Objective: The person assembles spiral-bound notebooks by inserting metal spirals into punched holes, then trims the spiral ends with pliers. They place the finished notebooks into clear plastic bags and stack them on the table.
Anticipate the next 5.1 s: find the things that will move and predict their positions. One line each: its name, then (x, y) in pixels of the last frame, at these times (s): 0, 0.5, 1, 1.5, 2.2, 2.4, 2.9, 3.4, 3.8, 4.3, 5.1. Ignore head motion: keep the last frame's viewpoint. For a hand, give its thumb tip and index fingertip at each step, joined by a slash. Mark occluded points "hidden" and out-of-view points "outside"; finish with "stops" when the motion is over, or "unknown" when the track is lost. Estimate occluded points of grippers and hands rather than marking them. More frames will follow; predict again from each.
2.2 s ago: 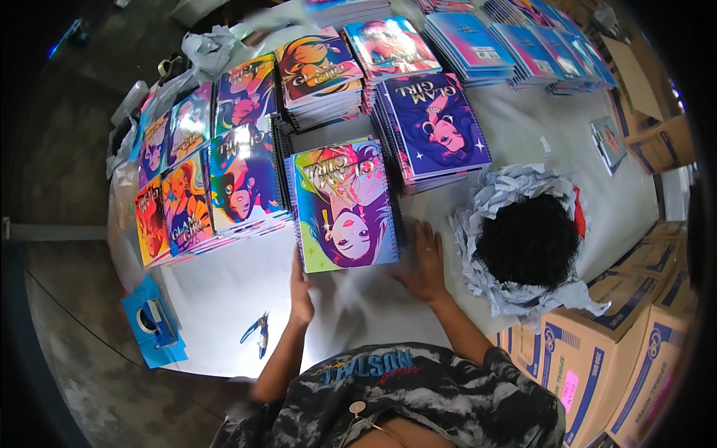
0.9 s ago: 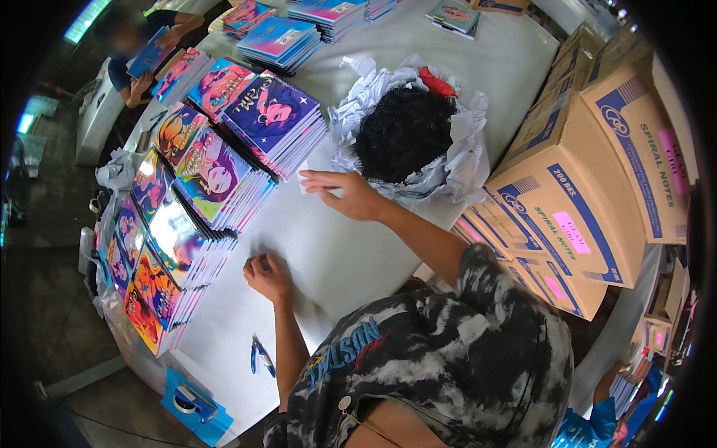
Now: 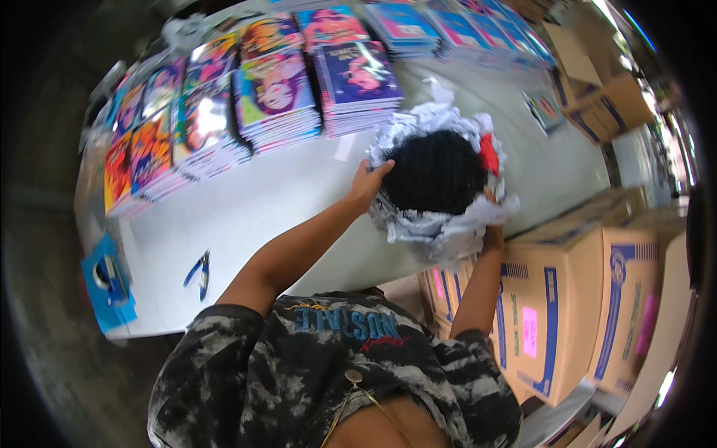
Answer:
white paper bundle of black spirals: (435, 174) (342, 216) (326, 228) (378, 240) (524, 131) (514, 96) (488, 76) (466, 91) stops
left hand: (389, 165)/(374, 161) (309, 208)/(290, 201) (277, 241)/(283, 216) (322, 243)/(323, 211) (494, 124)/(473, 97) (483, 89)/(459, 66) (411, 245)/(419, 209) (160, 344)/(139, 334) outside outside outside
right hand: (476, 196)/(479, 190) (423, 234)/(423, 219) (410, 235)/(408, 224) (441, 258)/(443, 245) (542, 179)/(538, 177) (531, 147)/(530, 145) (499, 118)/(502, 120) (337, 222)/(364, 186) (213, 289)/(195, 262) (230, 234)/(221, 213) unknown

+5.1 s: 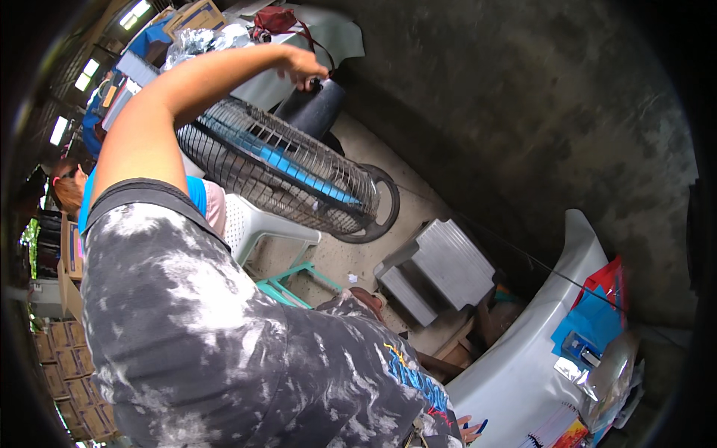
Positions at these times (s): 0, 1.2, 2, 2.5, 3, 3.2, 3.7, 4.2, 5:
black standing fan with blue hub: (280, 162) (305, 124) hidden hidden hidden hidden hidden hidden hidden
blue-handled pliers: (475, 431) (475, 431) (475, 431) (475, 431) (513, 418) (504, 423) stops
blue tape dispenser: (583, 352) (583, 352) (583, 352) (583, 352) (583, 352) (583, 352) (580, 314) (569, 310) (572, 319)
clear plastic sheets: hidden (615, 352) (615, 352) (615, 352) (615, 352) (615, 352) (635, 343) (553, 444) outside
left hand: (324, 80)/(303, 85) (311, 139)/(322, 122) unknown

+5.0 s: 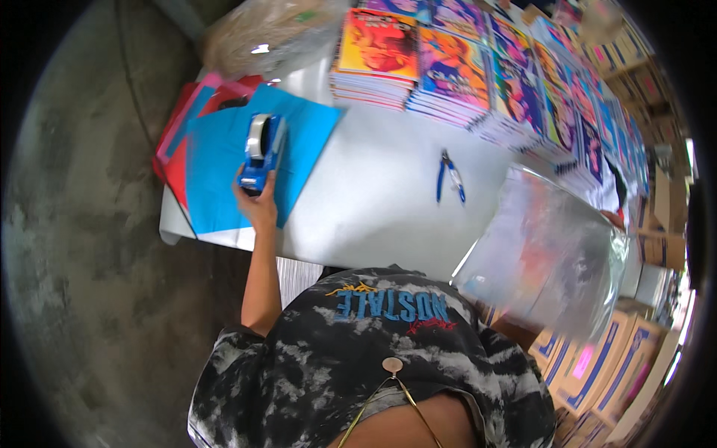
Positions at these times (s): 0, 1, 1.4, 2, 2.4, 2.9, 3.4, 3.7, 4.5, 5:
blue-handled pliers: (448, 172) (313, 116) (306, 121) stops
clear plastic sheets: (547, 252) (538, 293) (525, 235) (531, 191) (538, 202) (466, 204) (473, 211) (470, 217) (466, 210) (477, 202)
left hand: (271, 173)/(246, 168) (301, 119)/(290, 107) (483, 187)/(479, 183) (503, 235)/(495, 184) (474, 171)/(473, 168) (380, 158)/(372, 164) (466, 183)/(464, 151) (466, 196)/(461, 158) (366, 266)/(386, 226) (268, 175)/(231, 171)
right hand: (590, 212)/(584, 192) (546, 231)/(540, 215) (532, 205)/(516, 188) (520, 206)/(502, 194) (551, 207)/(538, 193) (526, 202)/(523, 202) (473, 190)/(481, 167) (472, 200)/(492, 174) (498, 289)/(504, 268) (505, 278)/(509, 266)

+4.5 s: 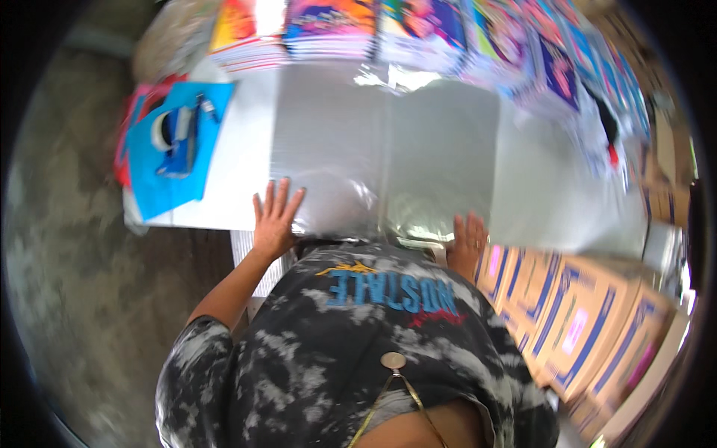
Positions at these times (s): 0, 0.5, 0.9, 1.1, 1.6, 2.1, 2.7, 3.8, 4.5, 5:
dark purple notebook with blue back: (556, 70) (556, 70) (556, 70) (556, 70) (545, 72) (400, 124) (423, 127) stops
red and yellow Glam Girl notebook: (249, 20) (249, 20) (249, 20) (249, 20) (229, 23) (198, 9) (361, 152) (361, 152) hidden hidden
orange-haired Glam Girl notebook: (323, 10) (323, 10) (323, 10) (323, 10) (323, 10) (323, 10) (331, 7) (360, 140) (332, 135) (332, 135)
teal and purple Glam Girl notebook: (415, 12) (415, 12) (415, 12) (415, 12) (415, 12) (415, 12) (413, 15) (391, 122) stops
lime green Glam Girl notebook: (496, 33) (496, 33) (496, 33) (496, 33) (496, 33) (496, 33) (496, 33) (485, 38) (390, 159) (385, 159)
left hand: (294, 233)/(300, 190) (184, 169)/(157, 174) (211, 136)/(173, 149) (241, 83)/(220, 74) (258, 23)/(234, 21) (240, 42)/(241, 31) (317, 51)/(329, 29) (363, 170)/(370, 149) outside outside
right hand: (455, 241)/(457, 217) (463, 229)/(463, 215) (500, 165)/(501, 140) (542, 95)/(545, 84) (558, 81)/(580, 90) (449, 129)/(438, 120) (431, 25)/(463, 20) (495, 49)/(519, 53) (423, 158)/(438, 150) outside

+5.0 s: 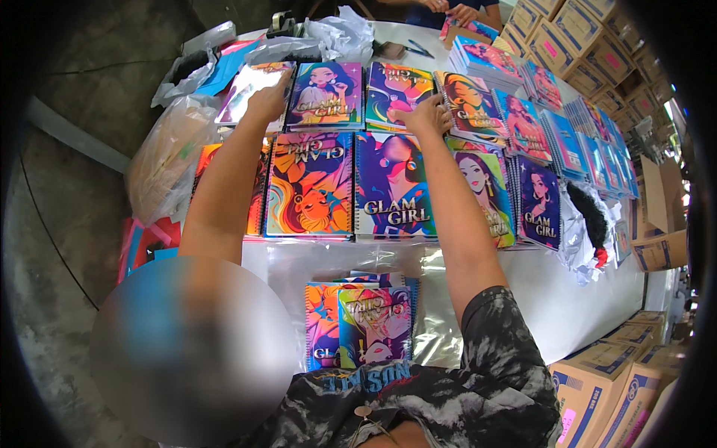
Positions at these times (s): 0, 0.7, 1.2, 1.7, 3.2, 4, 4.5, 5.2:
glossy multicolored Glam Girl notebook: (253, 94) (237, 103) hidden hidden hidden hidden hidden hidden
rainbow and pink Glam Girl notebook: (401, 96) (576, 248) (375, 345) (415, 317) (415, 317) hidden hidden hidden
violet Glam Girl notebook: (326, 94) (326, 94) (326, 94) (316, 98) (316, 324) hidden hidden hidden
orange and dark Glam Girl notebook: (472, 106) (472, 106) (472, 106) (471, 108) (364, 336) (385, 333) hidden hidden
pink Glam Girl notebook with blue back: (524, 127) (524, 127) (524, 127) (524, 127) (527, 128) (347, 323) (397, 369) (384, 370)
left hand: (284, 98)/(285, 73) (256, 90)/(247, 77) (302, 279)/(313, 270) (314, 101)/(288, 99) (365, 354)/(360, 338) (339, 327)/(309, 299) (340, 408)/(299, 325) (350, 409)/(334, 344)
right hand: (400, 114)/(447, 99) (597, 264)/(603, 237) (403, 337)/(413, 323) (449, 116)/(458, 111) (518, 135)/(519, 129) (397, 312)/(397, 300) (395, 405)/(423, 344) (406, 413)/(426, 337)

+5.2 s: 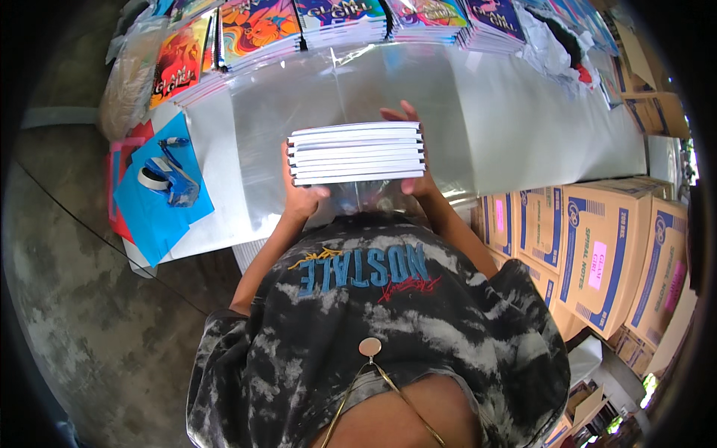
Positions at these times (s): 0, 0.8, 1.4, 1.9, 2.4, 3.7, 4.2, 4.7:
left hand: (332, 199)/(304, 140) (345, 170)/(327, 156) (276, 141)/(256, 134) (246, 136)/(241, 142) (248, 135)/(241, 136) (342, 141)/(339, 138) (299, 83)/(288, 79) (328, 127)/(312, 100)
right hand: (403, 198)/(400, 110) (371, 163)/(383, 152) (433, 131)/(438, 119) (453, 125)/(457, 125) (454, 118)/(455, 120) (365, 131)/(365, 140) (328, 144)/(339, 147) (337, 141)/(338, 142)

